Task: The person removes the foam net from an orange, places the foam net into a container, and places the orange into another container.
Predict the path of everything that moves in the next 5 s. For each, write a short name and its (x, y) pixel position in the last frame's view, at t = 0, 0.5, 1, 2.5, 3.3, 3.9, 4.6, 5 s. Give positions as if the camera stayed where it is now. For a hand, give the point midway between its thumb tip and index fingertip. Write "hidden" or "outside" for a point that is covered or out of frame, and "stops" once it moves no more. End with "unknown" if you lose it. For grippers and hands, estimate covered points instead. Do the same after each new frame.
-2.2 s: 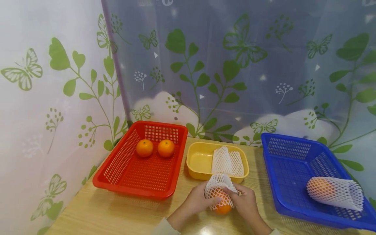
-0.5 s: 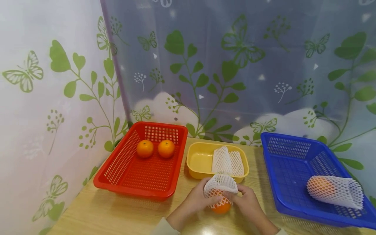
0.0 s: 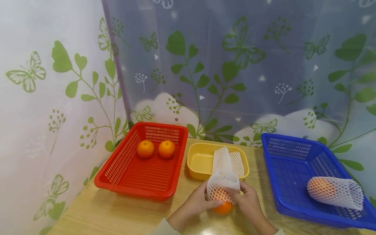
white foam net: (223, 185) (226, 183) (228, 183) (235, 158) (212, 155) (211, 160) stops
left hand: (219, 186) (217, 188) (216, 186) (223, 197) (224, 198) (224, 198) (223, 198) (222, 201)
right hand: (225, 181) (224, 183) (226, 182) (233, 158) (219, 147) (217, 154) (217, 161) (211, 158)

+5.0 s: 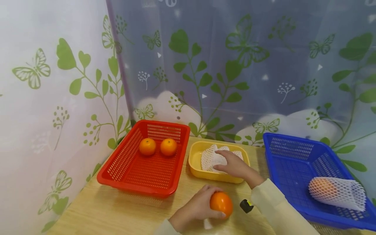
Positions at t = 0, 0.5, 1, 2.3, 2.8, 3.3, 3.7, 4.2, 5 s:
orange: (222, 205) (218, 212) (194, 208) (150, 136) (141, 140) (144, 150) (144, 157) stops
left hand: (223, 199) (218, 206) (195, 200) (158, 129) (148, 134) (151, 145) (152, 144) (150, 139) (148, 130)
right hand: (213, 156) (194, 150) (182, 153) unknown

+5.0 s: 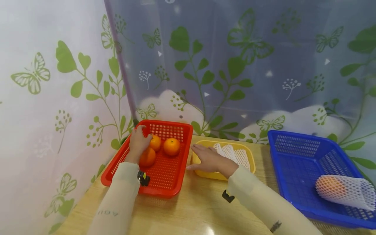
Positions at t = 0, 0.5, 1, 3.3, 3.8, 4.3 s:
orange: (331, 187) (331, 187) hidden hidden hidden (311, 174)
white foam net: (347, 192) (347, 192) (347, 192) hidden hidden (324, 182)
left hand: (150, 130) (165, 124) (197, 133) (286, 190) stops
right hand: (189, 154) (214, 154) (250, 153) unknown

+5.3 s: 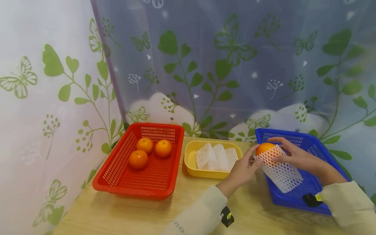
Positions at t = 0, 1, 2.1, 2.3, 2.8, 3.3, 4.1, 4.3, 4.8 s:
orange: (267, 154) (238, 159) (220, 190) (219, 193) (216, 197) (214, 196) (215, 199) stops
white foam net: (279, 170) (235, 170) (218, 198) (217, 199) (214, 204) (213, 202) (215, 199) stops
left hand: (257, 150) (228, 149) (218, 183) (216, 186) (215, 189) (212, 187) (210, 182) (209, 180) (214, 185)
right hand: (267, 147) (236, 149) (217, 181) (216, 184) (218, 189) (214, 186) (216, 184) stops

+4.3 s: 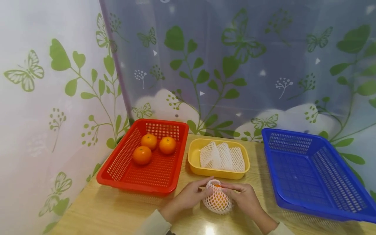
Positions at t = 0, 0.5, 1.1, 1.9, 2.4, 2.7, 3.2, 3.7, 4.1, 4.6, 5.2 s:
left hand: (213, 179) (217, 185) (215, 186) (215, 185) (217, 187) (215, 189) (211, 190) (213, 190) (213, 190) (215, 190) (212, 190)

